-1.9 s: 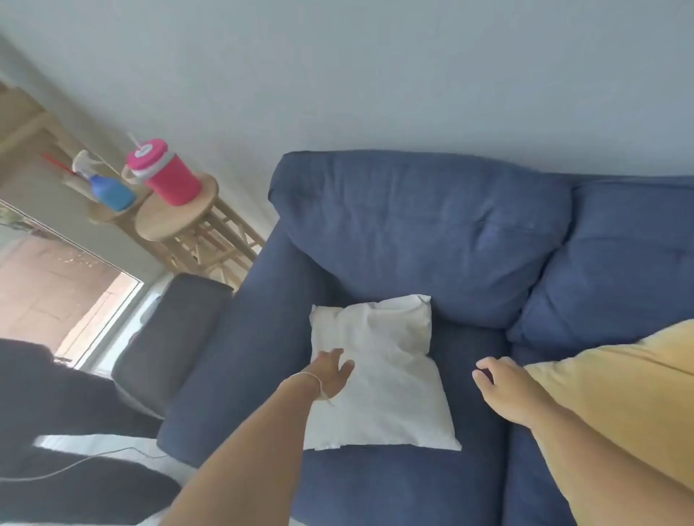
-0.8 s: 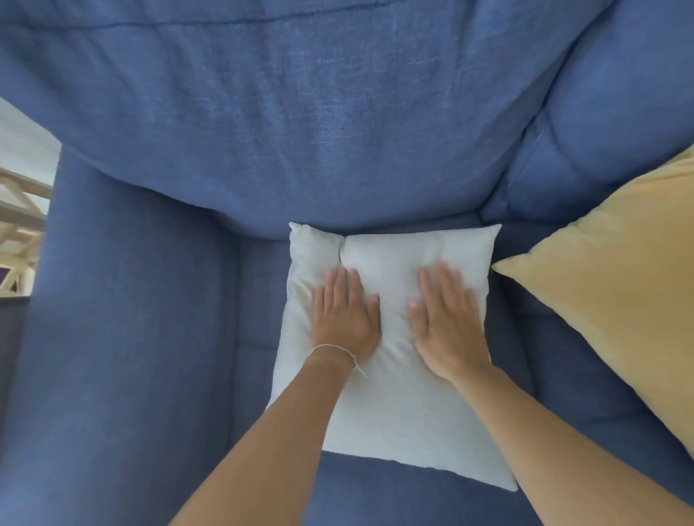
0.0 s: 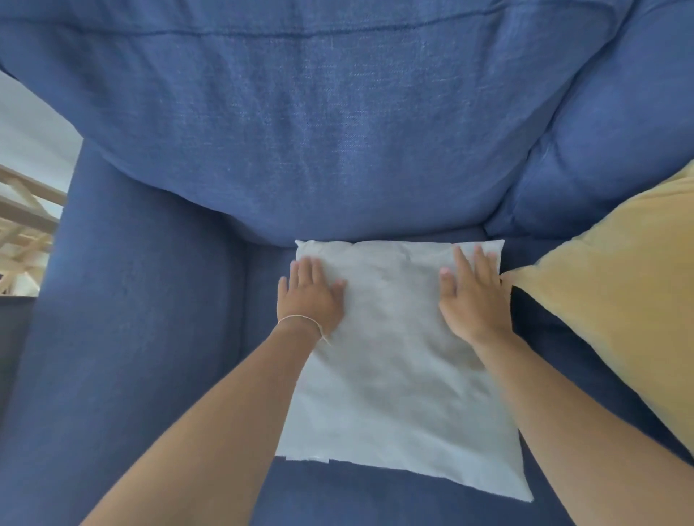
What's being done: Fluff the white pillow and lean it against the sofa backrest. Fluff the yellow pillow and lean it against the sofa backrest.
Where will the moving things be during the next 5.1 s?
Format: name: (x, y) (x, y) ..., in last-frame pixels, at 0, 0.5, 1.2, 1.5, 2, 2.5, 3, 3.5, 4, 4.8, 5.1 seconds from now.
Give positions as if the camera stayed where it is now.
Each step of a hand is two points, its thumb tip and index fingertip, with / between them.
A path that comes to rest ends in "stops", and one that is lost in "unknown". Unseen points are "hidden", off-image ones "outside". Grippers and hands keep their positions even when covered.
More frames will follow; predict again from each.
white pillow: (399, 358) (392, 354) (364, 233) (363, 227) (357, 232) (340, 245) stops
yellow pillow: (659, 298) (659, 298) (659, 298) (659, 298) (659, 298) outside outside outside outside outside outside
left hand: (336, 280)/(310, 259) (303, 303)/(303, 322) (208, 149)/(231, 179) (211, 206)/(231, 215) (275, 323)/(268, 341) (415, 328)/(417, 323) (605, 248)/(551, 279) outside/(657, 187) outside outside/(683, 307) outside/(669, 301)
right hand: (450, 269)/(461, 249) (479, 323)/(483, 319) (521, 132)/(500, 161) (510, 189)/(501, 180) (470, 316)/(463, 321) (622, 277)/(607, 270) outside outside outside outside outside

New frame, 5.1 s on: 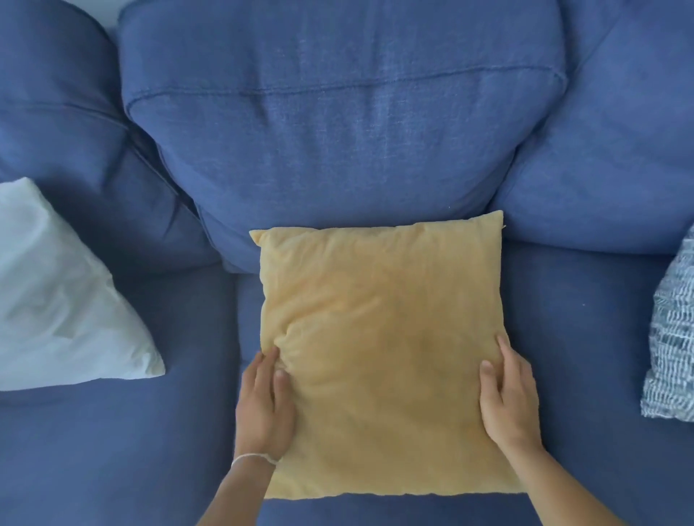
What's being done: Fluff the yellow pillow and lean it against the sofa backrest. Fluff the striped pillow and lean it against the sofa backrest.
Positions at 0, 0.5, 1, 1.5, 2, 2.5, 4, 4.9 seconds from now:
yellow pillow: (385, 356) (384, 351) (362, 241) (365, 256) (358, 262) (325, 273) stops
striped pillow: (678, 336) (678, 336) (678, 336) (678, 336) (678, 336) (678, 336) outside outside
left hand: (278, 369)/(275, 345) (255, 228)/(260, 252) (170, 162)/(189, 192) (264, 397)/(273, 389) (319, 411)/(310, 414) (505, 389)/(492, 355) outside outside/(622, 279)
right hand: (487, 360)/(498, 336) (491, 207)/(478, 233) (552, 98)/(540, 138) (485, 335)/(462, 326) (491, 325)/(478, 325) (663, 305)/(633, 287) outside outside

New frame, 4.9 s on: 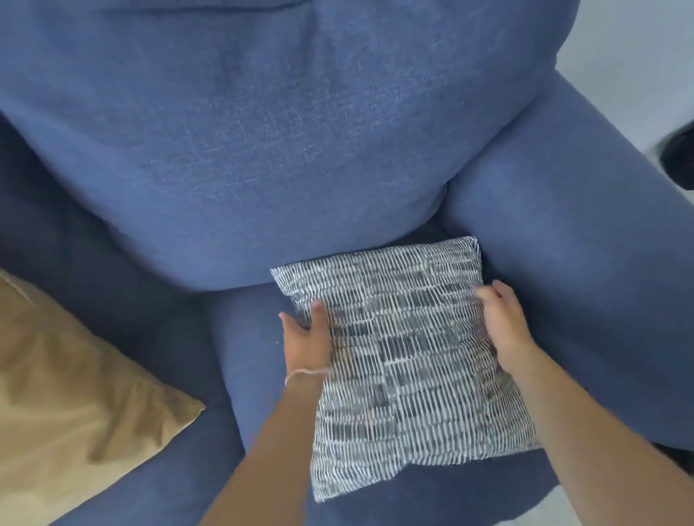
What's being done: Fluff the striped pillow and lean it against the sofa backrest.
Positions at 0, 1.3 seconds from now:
striped pillow: (403, 360) (351, 247)
left hand: (317, 296)/(284, 312) (281, 368)/(278, 368)
right hand: (473, 284)/(474, 281) (453, 315)/(446, 324)

